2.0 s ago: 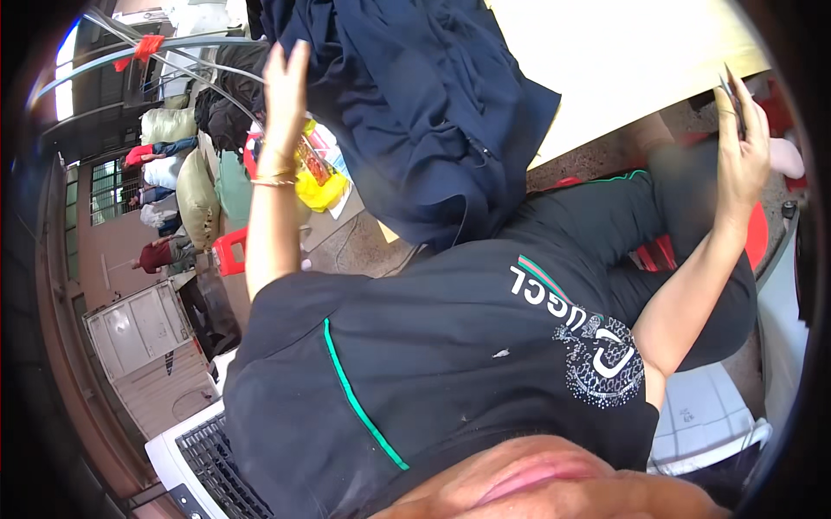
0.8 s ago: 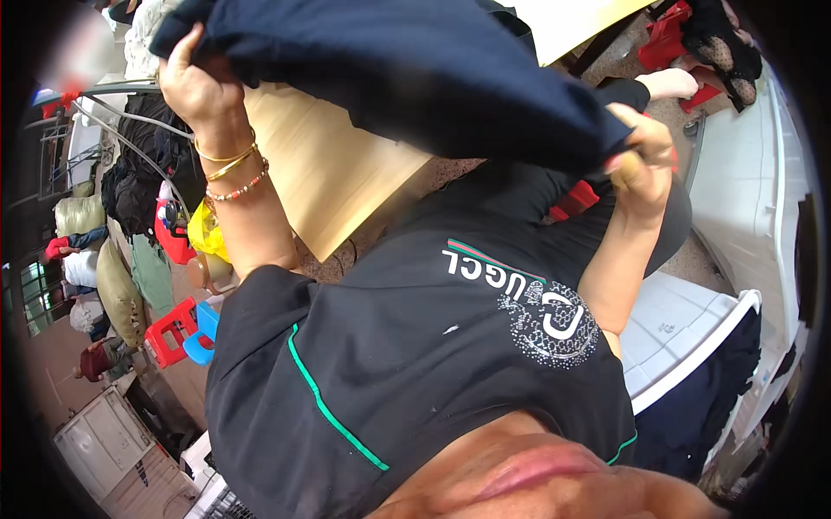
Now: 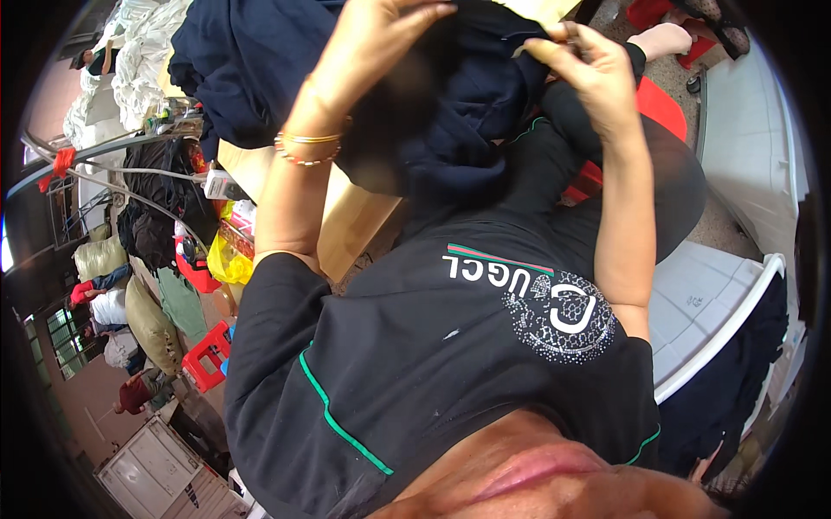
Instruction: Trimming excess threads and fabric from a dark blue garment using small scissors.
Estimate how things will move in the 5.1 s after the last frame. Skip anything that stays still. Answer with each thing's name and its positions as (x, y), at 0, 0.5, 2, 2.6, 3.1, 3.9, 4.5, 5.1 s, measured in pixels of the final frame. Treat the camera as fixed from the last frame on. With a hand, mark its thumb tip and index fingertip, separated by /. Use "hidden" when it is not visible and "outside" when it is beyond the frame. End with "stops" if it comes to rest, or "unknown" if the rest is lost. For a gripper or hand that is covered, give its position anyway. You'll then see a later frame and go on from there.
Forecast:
dark blue garment: (428, 104) (459, 119) (424, 146) (437, 141) (425, 109) (439, 116) (446, 109) (435, 104)
small metal thread scissors: (575, 47) (590, 154) (444, 94) (489, 94) (526, 97) (553, 63) (534, 52) (587, 48)
left hand: (443, 11)/(445, 5) (404, 102)/(438, 76) (420, 94)/(426, 67) (471, 102)/(510, 94) (450, 40)/(481, 30) (490, 29)/(510, 32) (463, 25)/(481, 21) (403, 26)/(423, 18)
right hand: (534, 45)/(532, 25) (580, 161)/(557, 142) (454, 103)/(436, 72) (573, 78)/(583, 37) (483, 118)/(508, 62) (507, 67)/(533, 19) (526, 69)/(533, 32) (554, 46)/(556, 36)

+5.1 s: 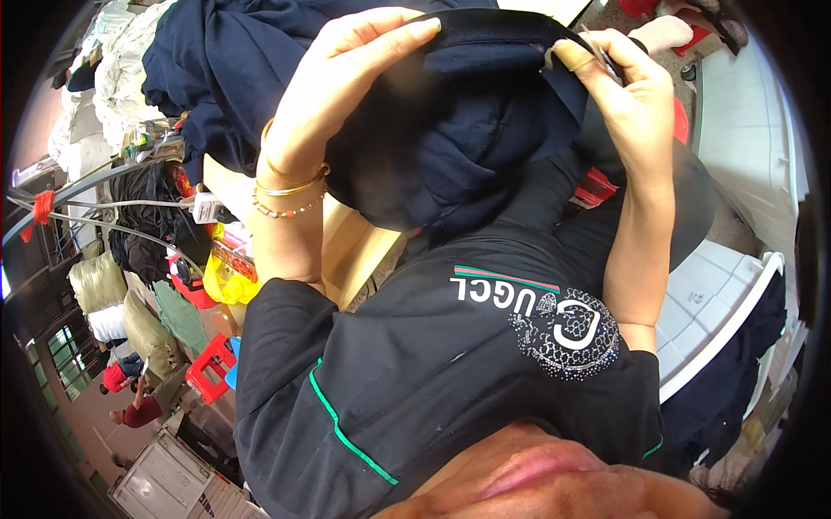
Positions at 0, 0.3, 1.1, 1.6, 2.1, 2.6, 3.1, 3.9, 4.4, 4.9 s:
dark blue garment: (435, 123) (425, 131) (409, 138) (430, 134) (427, 123) (387, 131) (392, 134) (433, 93) (415, 93) (403, 94)
small metal thread scissors: (602, 57) (544, 51) (493, 45) (519, 42) outside (456, 7) (420, 16) hidden hidden (481, 189)
left hand: (394, 34)/(416, 23) (388, 30)/(410, 15) (416, 35)/(452, 40) (442, 25)/(463, 30) (379, 29)/(397, 20) (361, 26)/(378, 33) (366, 29)/(386, 25) outside unknown
right hand: (566, 55)/(567, 42) (512, 62)/(515, 14) (468, 59)/(466, 16) (468, 52)/(479, 20) outside (441, 29)/outside (423, 33)/(407, 4) unknown

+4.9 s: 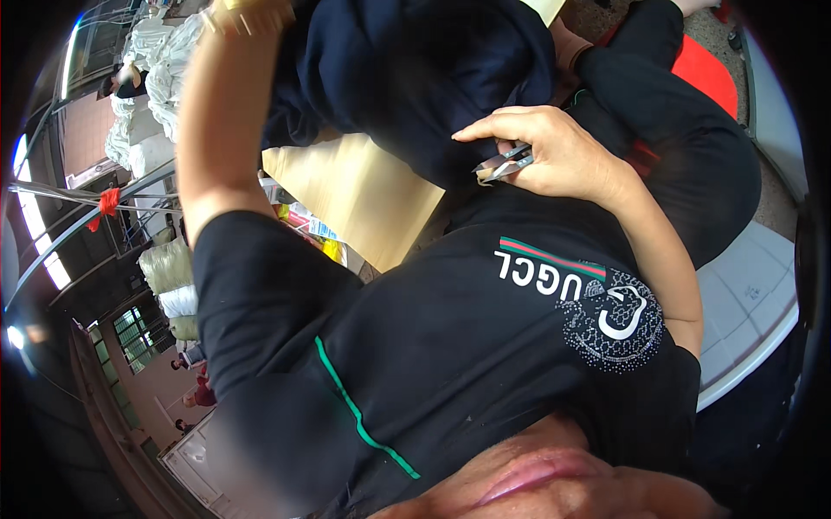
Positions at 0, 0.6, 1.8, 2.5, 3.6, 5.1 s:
dark blue garment: (422, 78) (418, 118) (443, 107) (488, 100) (472, 90) (464, 90)
small metal thread scissors: (509, 162) (498, 138) (658, 52) (642, 19) (620, 26) outside
left hand: outside (327, 113)/(328, 94) (326, 72)/(326, 54) (500, 11)/(513, 7) (459, 31)/(470, 25) (421, 87)/(426, 65)
right hand: (497, 168)/(463, 136) (477, 147)/(453, 117) (620, 75)/(611, 46) (600, 7)/outside (583, 30)/(588, 15) outside

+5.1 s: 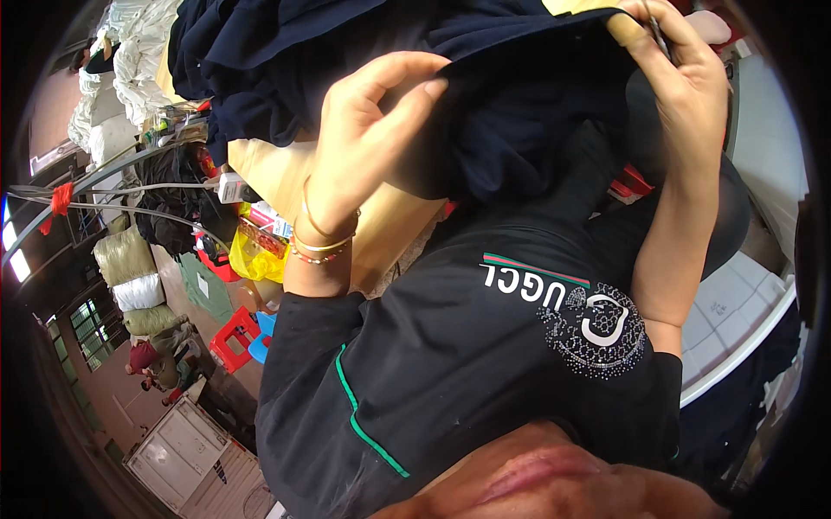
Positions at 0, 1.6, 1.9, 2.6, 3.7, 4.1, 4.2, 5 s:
dark blue garment: (487, 104) hidden hidden (390, 53) (412, 143) (415, 144) (429, 136) (506, 128)
small metal thread scissors: (657, 35) (692, 48) (669, 64) (613, 101) (514, 162) (531, 151) (570, 135) (672, 113)
right hand: (607, 18)/(626, 35) (680, 57)/(687, 27) (658, 74)/(663, 40) (581, 97)/(592, 92) (492, 176)/(487, 158) (509, 160)/(494, 134) (541, 144)/(511, 101) (643, 113)/(642, 93)

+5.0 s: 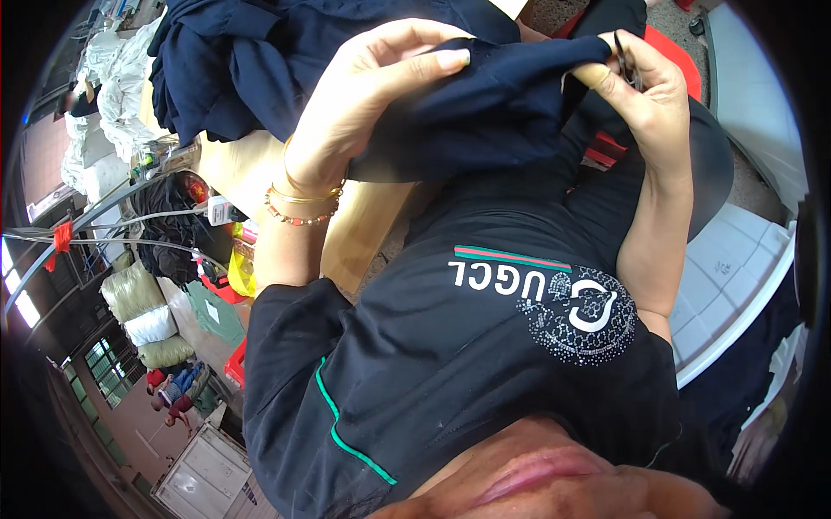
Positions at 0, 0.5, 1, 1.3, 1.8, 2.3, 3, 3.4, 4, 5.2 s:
dark blue garment: (448, 110) (439, 112) (437, 117) (446, 111) (414, 118) (413, 120) (418, 110) (420, 105) (388, 118) (346, 53)
small metal thread scissors: (625, 62) (535, 59) (534, 55) (613, 46) (486, 49) (481, 50) (478, 45) (535, 17) (418, 41) outside
left hand: (459, 58)/(466, 48) (434, 45)/(445, 33) (436, 58)/(452, 25) (398, 53)/(416, 38) (389, 49)/(411, 34) (392, 56)/(415, 40) unknown
right hand: (593, 69)/(589, 49) (519, 79)/(508, 24) (500, 69)/(499, 30) (584, 48)/(581, 25) (473, 70)/(458, 17) (472, 70)/(455, 22) (490, 86)/(495, 46) (486, 19)/(502, 12) (409, 58)/(391, 17) (596, 10)/outside

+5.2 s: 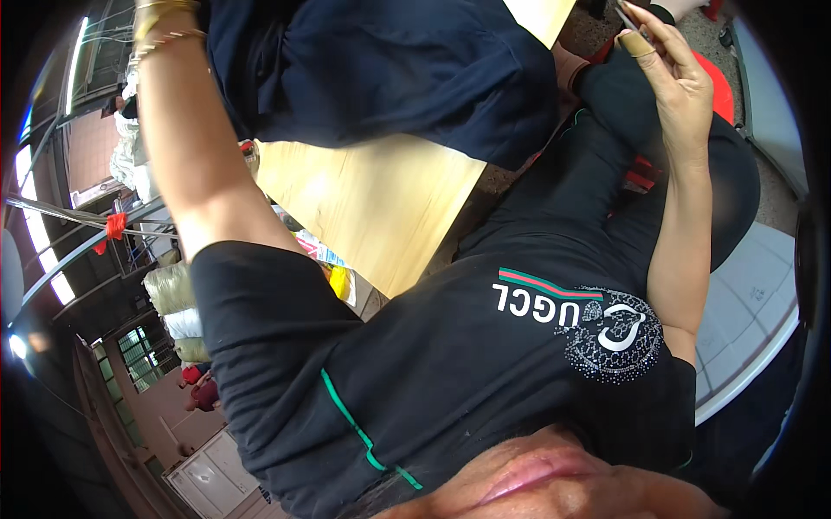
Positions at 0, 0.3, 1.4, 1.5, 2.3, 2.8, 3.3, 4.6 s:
dark blue garment: (396, 78) (440, 80) (410, 138) (412, 124) (430, 103) (424, 137) (421, 152) (430, 130)
small metal thread scissors: (628, 19) (594, 67) (501, 157) (501, 159) (500, 156) (459, 99) (340, 106) (491, 29)
left hand: outside outside (353, 93)/(346, 68) (351, 82)/(342, 57) (381, 67)/(372, 66) (372, 91)/(363, 92) (378, 94)/(366, 97) (405, 89)/(390, 65)
right hand: (627, 36)/(626, 8) (567, 73)/(565, 43) (484, 171)/(473, 151) (485, 169)/(473, 143) (493, 166)/(468, 124) (457, 120)/(427, 81) (357, 105)/(318, 85) (489, 46)/(475, 18)

